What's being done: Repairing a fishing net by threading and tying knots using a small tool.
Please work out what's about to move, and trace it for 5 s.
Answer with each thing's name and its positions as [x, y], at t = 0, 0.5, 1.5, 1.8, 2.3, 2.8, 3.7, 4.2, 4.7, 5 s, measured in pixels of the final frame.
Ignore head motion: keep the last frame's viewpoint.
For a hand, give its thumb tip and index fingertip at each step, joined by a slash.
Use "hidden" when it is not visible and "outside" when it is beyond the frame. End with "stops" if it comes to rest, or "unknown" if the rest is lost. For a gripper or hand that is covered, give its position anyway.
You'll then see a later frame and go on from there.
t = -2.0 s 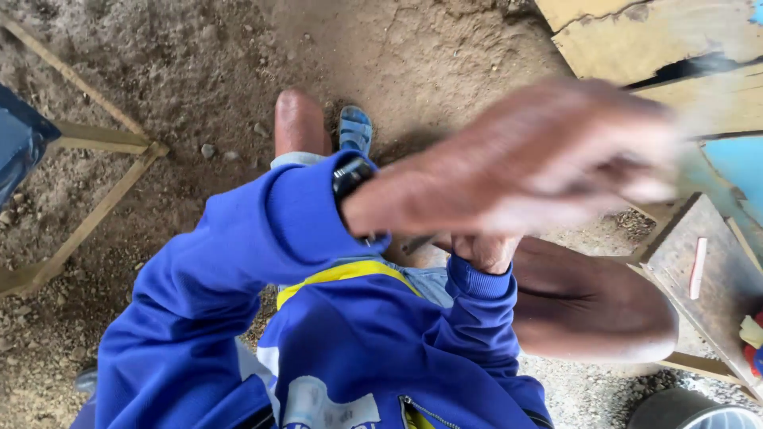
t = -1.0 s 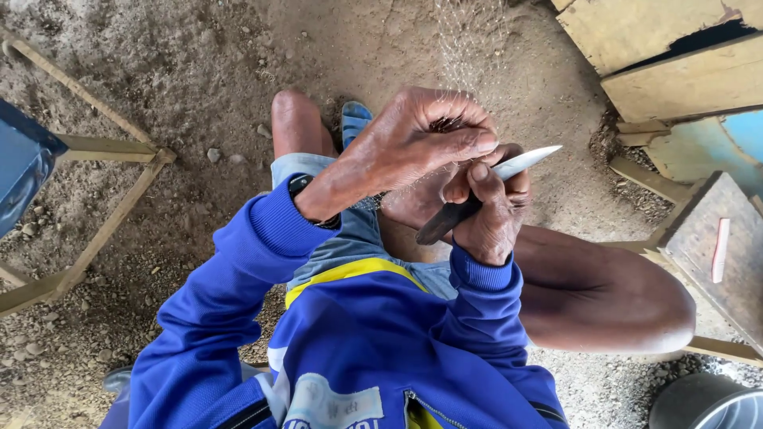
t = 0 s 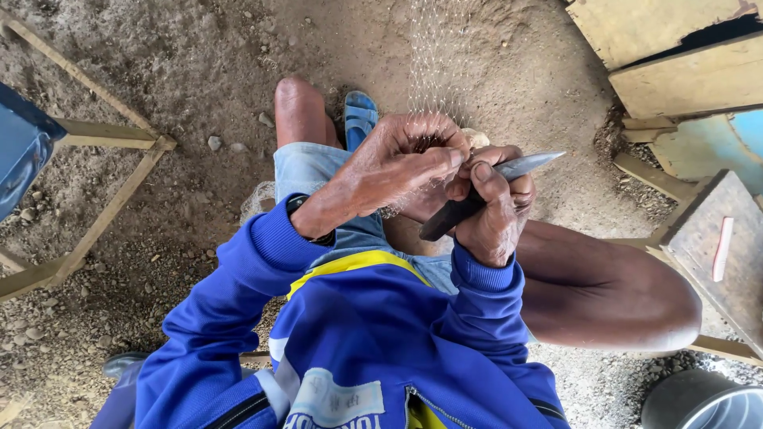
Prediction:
black-handled knife: [492, 186] [493, 184] [474, 169] [467, 172] [460, 187] [458, 195] [466, 201] [473, 192] [471, 193] [455, 183]
white fishing net: [441, 83] [433, 86] [428, 87] [432, 87] [429, 90] [426, 93] [411, 82] [420, 90] [411, 94] [405, 93]
left hand: [472, 161]/[472, 170] [454, 171]/[458, 170] [450, 162]/[455, 156] [453, 160]/[456, 156] [450, 168]/[451, 160] [455, 189]/[462, 183] [445, 154]/[445, 159] [446, 168]/[446, 165] [443, 170]/[445, 164] [437, 167]/[442, 160]
right hand: [481, 167]/[478, 166] [474, 165]/[475, 165] [462, 175]/[458, 160] [476, 168]/[458, 166] [472, 169]/[443, 166] [472, 173]/[443, 169] [479, 178]/[470, 169] [462, 175]/[465, 174] [459, 176]/[461, 174] [439, 182]/[433, 173]

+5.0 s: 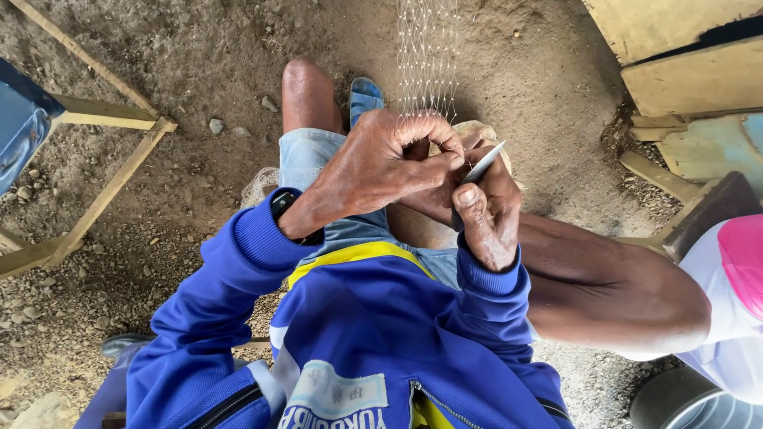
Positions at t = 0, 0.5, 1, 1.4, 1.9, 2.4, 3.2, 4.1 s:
black-handled knife: [472, 178] [466, 186] [463, 190] [463, 194] [463, 194] [462, 195] [462, 195] [477, 188]
left hand: [456, 160]/[462, 153] [458, 163]/[461, 158] [461, 181]/[466, 178] [464, 185]/[464, 193] [463, 182]/[456, 193] [460, 180]/[454, 191] [464, 173]/[462, 177] [458, 160]/[452, 159]
right hand: [457, 176]/[448, 165] [474, 160]/[442, 164] [478, 169]/[449, 162] [491, 170]/[447, 195] [484, 177]/[449, 166] [479, 181]/[446, 175] [489, 175]/[447, 211] [465, 173]/[470, 172]

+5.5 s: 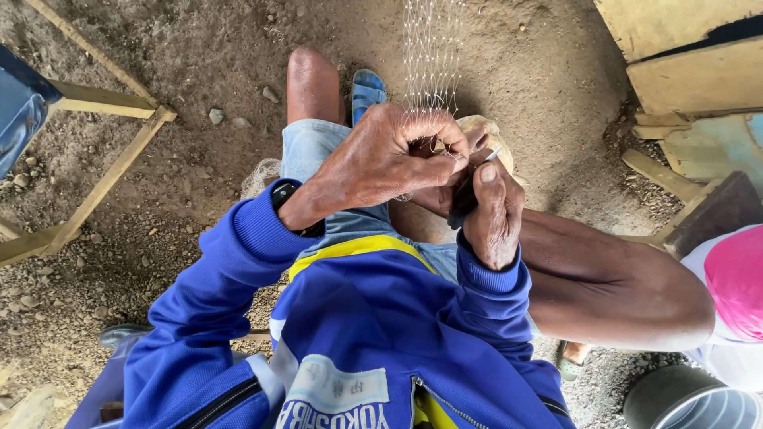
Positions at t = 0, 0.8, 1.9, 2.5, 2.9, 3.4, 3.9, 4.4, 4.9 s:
black-handled knife: [469, 185] [464, 190] [470, 191] [445, 191] [474, 171] [475, 178] [470, 180] [476, 182] [484, 172]
white fishing net: [430, 77] [427, 80] [413, 64] [418, 66] [417, 67] [418, 72] [426, 76] [433, 84] [419, 84]
left hand: [456, 159]/[464, 153] [464, 183]/[467, 183] [467, 146]/[468, 148] [474, 156]/[476, 149] [464, 165]/[467, 148] [448, 151]/[455, 140] [445, 143]/[455, 139] [459, 164]/[462, 160] [444, 155]/[450, 157]
right hand: [490, 159]/[453, 157] [497, 162]/[448, 183] [492, 170]/[468, 160] [452, 166]/[456, 147] [465, 158]/[473, 151] [466, 161]/[469, 160] [462, 162]/[466, 164] [468, 163]/[472, 165] [470, 170]/[471, 155]

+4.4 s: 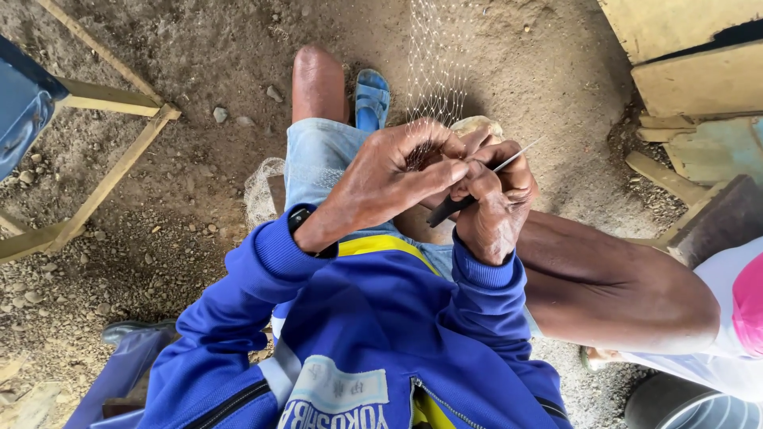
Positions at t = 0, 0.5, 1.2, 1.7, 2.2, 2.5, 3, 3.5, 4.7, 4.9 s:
black-handled knife: [479, 182] [488, 172] [464, 180] [461, 186] [457, 191] [456, 193] [457, 195] [458, 196] [480, 187] [482, 190]
left hand: [463, 164]/[466, 160] [449, 154]/[454, 157] [449, 160]/[459, 159] [450, 173]/[457, 176] [449, 178]/[458, 182] [452, 179]/[457, 186] [451, 182]/[457, 189] [455, 186]/[462, 194] [451, 178]/[451, 171] [448, 179]/[449, 171]
right hand: [472, 163]/[476, 165] [474, 169]/[475, 154] [477, 164]/[448, 176] [469, 163]/[436, 186] [465, 180]/[439, 175] [466, 180]/[439, 175] [463, 180]/[437, 172] [468, 183]/[430, 181] [461, 177]/[467, 176] [456, 179]/[463, 179]

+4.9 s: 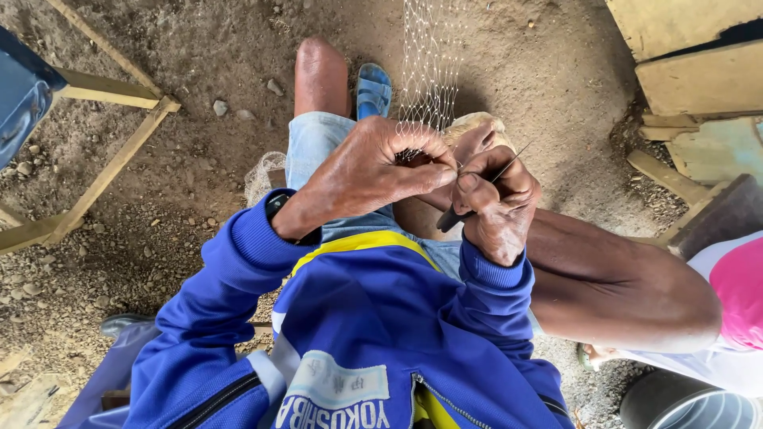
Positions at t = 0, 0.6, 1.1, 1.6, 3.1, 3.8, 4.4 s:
black-handled knife: [486, 188] [468, 178] [463, 186] [460, 192] [458, 193] [461, 184] [475, 187]
left hand: [453, 176]/[455, 168] [451, 168]/[453, 163] [451, 175]/[457, 173] [448, 180]/[453, 179] [456, 183]/[463, 189] [466, 161]/[468, 157] [442, 185]/[456, 143]
right hand: [461, 176]/[467, 177] [451, 187]/[452, 166] [471, 168]/[440, 187] [469, 174]/[442, 168] [468, 178]/[439, 169] [449, 182]/[449, 161] [465, 176]/[462, 176]

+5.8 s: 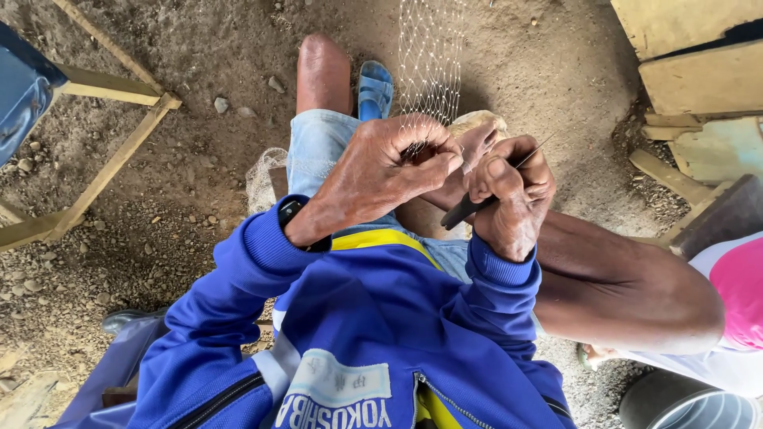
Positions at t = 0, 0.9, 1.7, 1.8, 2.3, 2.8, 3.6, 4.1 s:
black-handled knife: [492, 187] [464, 185] [459, 193] [459, 192] [460, 193] [460, 193] [457, 188] [478, 185]
left hand: [448, 159]/[452, 160] [449, 168]/[452, 165] [451, 176]/[454, 176] [451, 177]/[455, 177] [454, 177]/[459, 181] [456, 173]/[459, 176] [467, 149]/[470, 158] [463, 147]/[469, 150]
right hand: [496, 164]/[490, 159] [472, 168]/[446, 164] [474, 173]/[446, 168] [475, 173]/[446, 170] [477, 171]/[446, 171] [477, 173]/[444, 185] [455, 170]/[455, 156] [474, 174]/[475, 168]

